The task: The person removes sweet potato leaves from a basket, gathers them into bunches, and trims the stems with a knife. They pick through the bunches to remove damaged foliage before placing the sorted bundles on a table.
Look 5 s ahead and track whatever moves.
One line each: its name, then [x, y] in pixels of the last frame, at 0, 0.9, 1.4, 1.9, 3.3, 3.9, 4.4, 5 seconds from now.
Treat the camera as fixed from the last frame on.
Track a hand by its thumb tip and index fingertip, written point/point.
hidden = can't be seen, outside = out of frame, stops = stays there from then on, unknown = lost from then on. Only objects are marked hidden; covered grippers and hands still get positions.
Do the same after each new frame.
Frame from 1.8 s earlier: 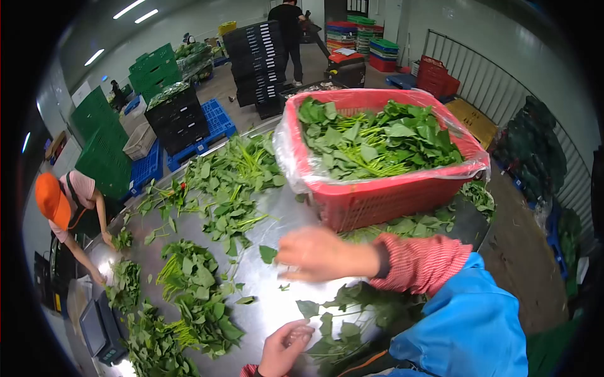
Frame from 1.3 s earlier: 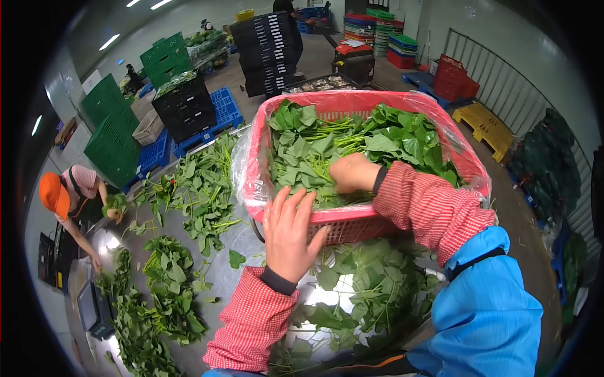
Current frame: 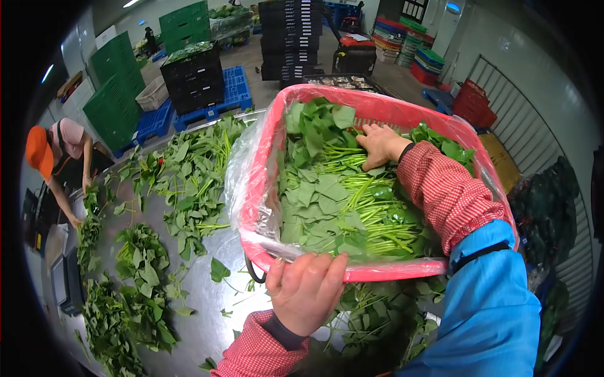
red plastic basket: [368, 184] [365, 181] [369, 180] [368, 181] [385, 206] [395, 231] stops
large bunch of sweet potato leaves: [340, 141] [340, 139] [339, 142] [337, 135] [382, 20] [186, 281] [251, 350] outside
left hand: [336, 279]/[341, 257] [336, 277]/[342, 256] [334, 277]/[341, 257] [333, 278]/[342, 257] [344, 316]/[330, 281] [242, 367]/[228, 342] outside outside/[252, 375]
right hand: [368, 167]/[363, 139] [367, 155]/[366, 137] [366, 166]/[362, 139] [368, 154]/[366, 134] [430, 53]/[398, 77] [241, 370]/[247, 341] [278, 363]/[266, 376] [395, 345]/[399, 337]

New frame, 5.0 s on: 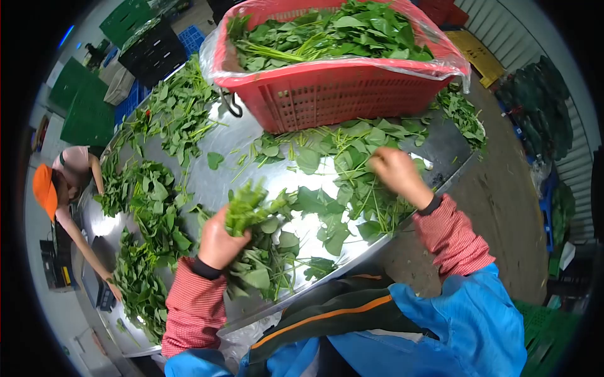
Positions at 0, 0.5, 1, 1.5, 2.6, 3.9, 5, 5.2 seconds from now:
large bunch of sweet potato leaves: [253, 236] [302, 224] [313, 228] [297, 234] [286, 211] [255, 219] [252, 231] [252, 230]
white-handled knife: hidden [396, 165] [325, 180] [354, 171] [361, 173] stops
left hand: [249, 228]/[242, 206] [303, 206]/[303, 195] [312, 205]/[311, 197] [296, 204]/[295, 197] [271, 192]/[266, 183] [252, 243]/[219, 212] [258, 263]/[237, 241] [259, 261]/[237, 239]
right hand: [373, 160]/[377, 156] [398, 171]/[399, 164] [340, 191]/[337, 183] [365, 182]/[366, 177] [307, 220]/[288, 207] [289, 193]/[296, 174] [308, 146]/[313, 148] [294, 182]/[295, 180]

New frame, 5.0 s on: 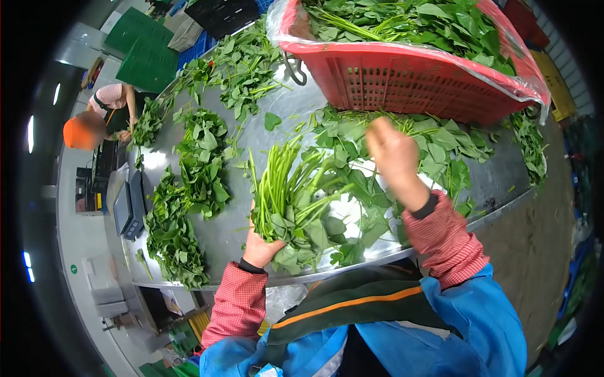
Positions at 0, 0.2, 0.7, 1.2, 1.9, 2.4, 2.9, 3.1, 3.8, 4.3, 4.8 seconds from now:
large bunch of sweet potato leaves: [291, 203] [291, 202] [274, 207] [262, 213] [269, 215] [274, 218] [281, 219] [287, 218] [293, 208] [293, 201] [281, 197]
left hand: [287, 235]/[273, 209] [289, 235]/[273, 207] [271, 236]/[274, 219] [268, 233]/[276, 215] [276, 234]/[284, 217] [275, 237]/[283, 220] [282, 236]/[294, 222] [283, 236]/[296, 222] [280, 231]/[297, 221] [293, 233]/[294, 211] [290, 238]/[281, 213]
right hand: [369, 133]/[373, 135] [344, 168]/[345, 166] [352, 186]/[359, 163] [369, 142]/[374, 142] [319, 168]/[331, 157] [341, 173]/[343, 165] [310, 195]/[308, 171] [322, 176]/[319, 172] [339, 175]/[344, 172] [314, 200]/[321, 178] [363, 135]/[359, 136]

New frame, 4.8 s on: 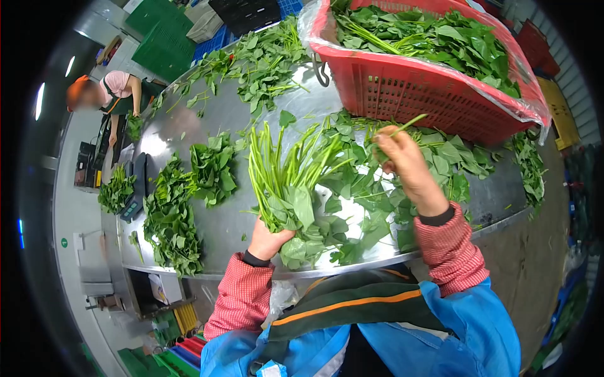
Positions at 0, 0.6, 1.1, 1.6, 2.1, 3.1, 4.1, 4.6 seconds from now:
large bunch of sweet potato leaves: [293, 188] [289, 193] [293, 192] [288, 172] [286, 179] [268, 192] [310, 205] [328, 209]
left hand: [297, 229]/[291, 204] [287, 230]/[271, 196] [292, 232]/[274, 195] [290, 207]/[263, 176] [288, 209]/[268, 184] [273, 219]/[247, 192] [275, 221]/[299, 199] [290, 223]/[317, 206]
right hand: [380, 135]/[375, 137] [381, 159]/[385, 135] [424, 102]/[421, 113] [325, 177]/[347, 174] [322, 175]/[326, 178] [387, 128]/[389, 147] [316, 173]/[319, 150] [390, 143]/[395, 140]

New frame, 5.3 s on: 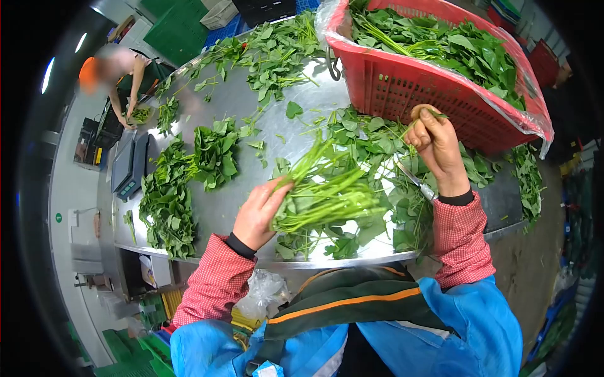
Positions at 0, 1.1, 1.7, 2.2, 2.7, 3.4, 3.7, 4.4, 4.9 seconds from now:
large bunch of sweet potato leaves: [319, 198] [326, 206] [272, 195] [312, 188] [329, 193] [330, 158] [318, 140] [326, 196] [296, 139]
left hand: [280, 214]/[291, 182] [305, 243]/[311, 217] [265, 219]/[274, 202] [316, 226]/[309, 202] [326, 241]/[319, 206] [289, 236]/[290, 214] [285, 236]/[281, 194] [308, 206]/[300, 190] [256, 180]/[299, 190]
right hand: [424, 111]/[413, 115] [339, 151]/[341, 144] [365, 194]/[369, 168] [326, 171]/[325, 142] [322, 152]/[318, 139] [331, 101]/[337, 96] [311, 103]/[319, 99] [303, 164]/[305, 160] [284, 195]/[275, 188]

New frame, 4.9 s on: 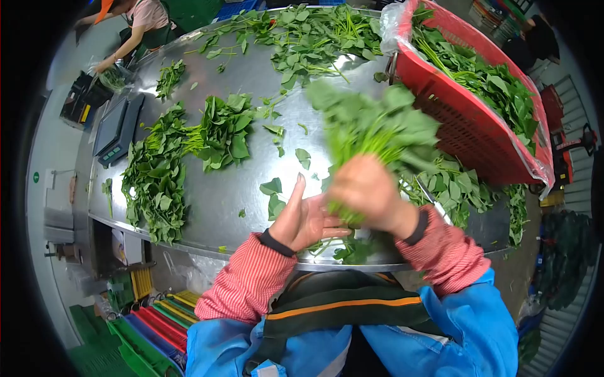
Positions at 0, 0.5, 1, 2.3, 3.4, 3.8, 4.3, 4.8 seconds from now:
large bunch of sweet potato leaves: [370, 141] [336, 193] [337, 196] [321, 194] stops
single leaf with stem: hidden hidden hidden hidden hidden hidden [329, 212] [434, 159]
left hand: [300, 174]/[344, 193] [340, 231]/[347, 219] [345, 233]/[350, 224] [325, 230]/[332, 222] [339, 239]/[344, 221] [342, 237]/[343, 222] [336, 236]/[342, 224] [345, 233]/[346, 224]
right hand: [341, 199]/[337, 191] [346, 226]/[352, 227] [352, 221]/[351, 230] [340, 218]/[337, 226] [342, 208]/[350, 210] [336, 215]/[345, 209] [339, 229]/[346, 226] [402, 202]/[395, 204]

